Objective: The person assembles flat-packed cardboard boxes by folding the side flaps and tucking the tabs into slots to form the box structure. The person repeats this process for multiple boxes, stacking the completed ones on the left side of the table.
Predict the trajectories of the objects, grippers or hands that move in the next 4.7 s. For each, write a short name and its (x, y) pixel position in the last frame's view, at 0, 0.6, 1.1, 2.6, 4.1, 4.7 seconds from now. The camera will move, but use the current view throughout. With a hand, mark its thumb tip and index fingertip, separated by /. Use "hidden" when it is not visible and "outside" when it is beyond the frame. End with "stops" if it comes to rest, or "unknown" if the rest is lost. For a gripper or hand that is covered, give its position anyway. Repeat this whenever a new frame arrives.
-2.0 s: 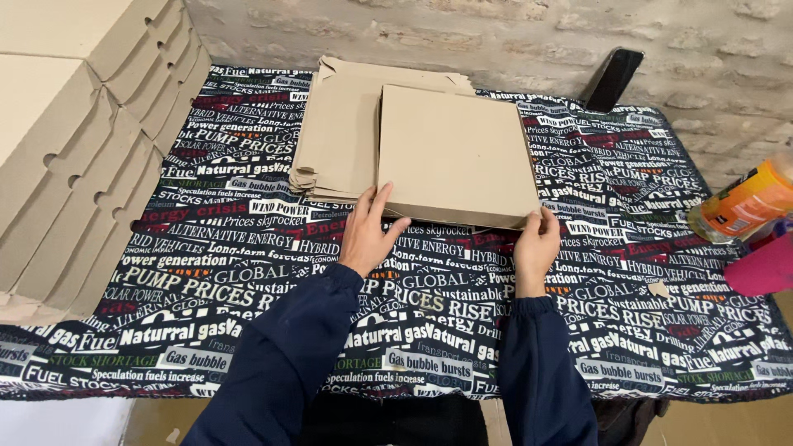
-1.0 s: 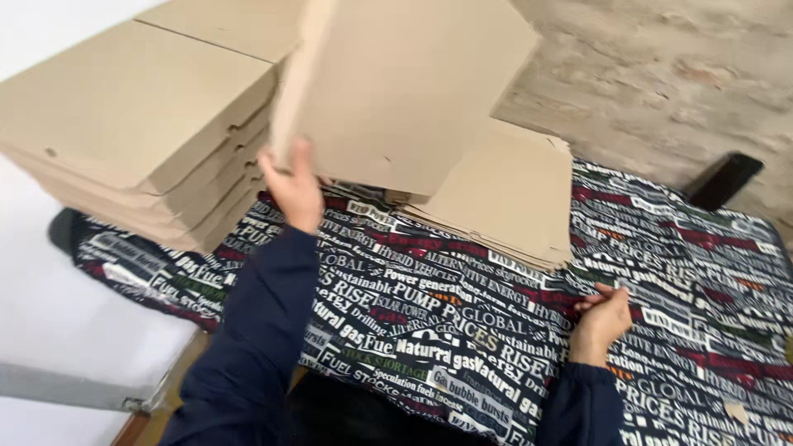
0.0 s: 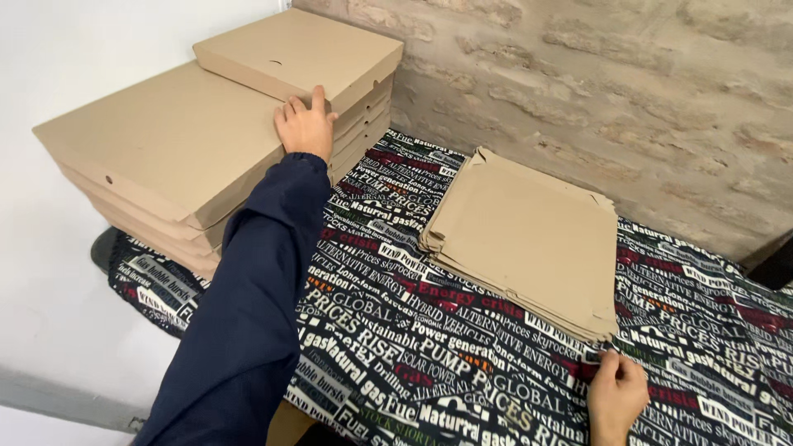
brown cardboard pizza box blank: (527, 235) (527, 235) (529, 226) (563, 232) (540, 238) (533, 243)
left hand: (336, 115)/(318, 89) (332, 107)/(307, 69) (438, 260)/(439, 232) (474, 257)/(470, 253) (426, 240)/(430, 236) (430, 252)/(431, 244)
right hand: (613, 353)/(602, 354) (569, 337)/(595, 324) (577, 325)/(589, 311) (560, 318)/(579, 301) (564, 309)/(569, 311) (574, 312)/(569, 307)

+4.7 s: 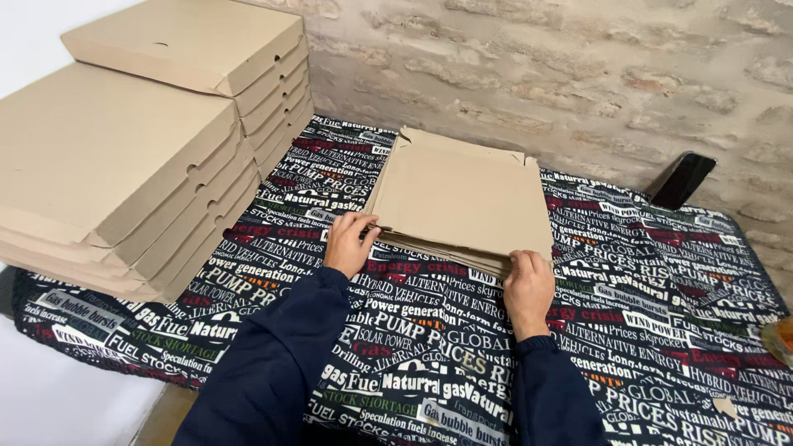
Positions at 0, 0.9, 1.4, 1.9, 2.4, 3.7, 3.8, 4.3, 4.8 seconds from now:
brown cardboard pizza box blank: (462, 198) (463, 207) (461, 203) (464, 201) (468, 203) (469, 206) (467, 204) (470, 203) (480, 203)
left hand: (376, 229)/(376, 221) (373, 230)/(373, 229) (373, 233)/(372, 233) (387, 229)/(385, 228) (394, 231)/(397, 232) (365, 227)/(371, 215) (363, 226)/(369, 216) (384, 230)/(393, 222) (388, 237)/(401, 222)
right hand: (516, 260)/(511, 256) (479, 281)/(496, 267) (516, 266)/(514, 256) (515, 267)/(513, 252) (511, 265)/(513, 251) (532, 269)/(530, 256) (501, 267)/(509, 252) (472, 271)/(482, 260) (494, 267)/(494, 264)

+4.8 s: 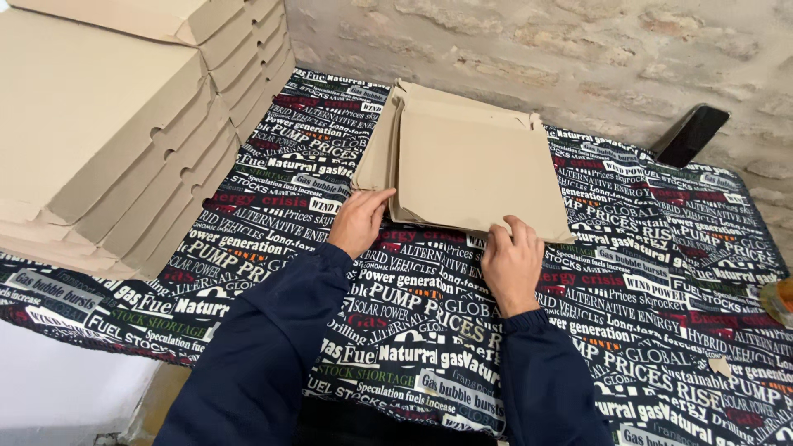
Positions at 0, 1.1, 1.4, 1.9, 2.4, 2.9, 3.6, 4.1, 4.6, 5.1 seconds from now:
brown cardboard pizza box blank: (478, 167) (450, 182) (480, 184) (489, 179) (478, 172) (480, 171) (481, 172) (482, 173) (484, 172) (490, 173)
left hand: (380, 206)/(394, 189) (372, 205)/(377, 198) (436, 251)/(452, 231) (395, 211)/(398, 199) (384, 213)/(377, 192) (397, 217)/(399, 210) (393, 210)/(391, 211) (395, 211)/(393, 213) (411, 211)/(408, 211) (420, 218)/(421, 206)
right hand: (493, 235)/(493, 232) (500, 238)/(500, 225) (481, 250)/(481, 233) (465, 253)/(489, 215) (478, 251)/(493, 239) (491, 239)/(503, 224) (470, 248)/(477, 226) (468, 251)/(475, 232) stops

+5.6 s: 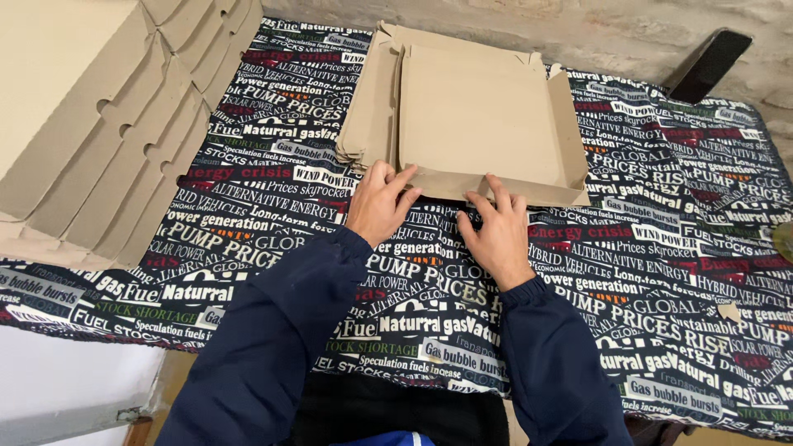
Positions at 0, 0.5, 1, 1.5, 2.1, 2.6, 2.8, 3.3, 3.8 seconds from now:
brown cardboard pizza box blank: (483, 124) (483, 126) (485, 125) (488, 126) (489, 126) (486, 125) (479, 131) (443, 126) (459, 128)
left hand: (418, 189)/(415, 170) (388, 186)/(385, 184) (385, 185)/(388, 180) (406, 187)/(409, 185) (411, 188)/(415, 183) (378, 171)/(381, 153) (364, 169)/(352, 139) (419, 211)/(431, 188) (355, 163)/(361, 153)
right hand: (462, 215)/(468, 195) (478, 206)/(477, 196) (481, 197)/(487, 194) (481, 196)/(487, 193) (483, 195)/(487, 190) (465, 205)/(474, 187) (462, 213)/(470, 205) (506, 195)/(529, 168) (471, 209)/(477, 190)

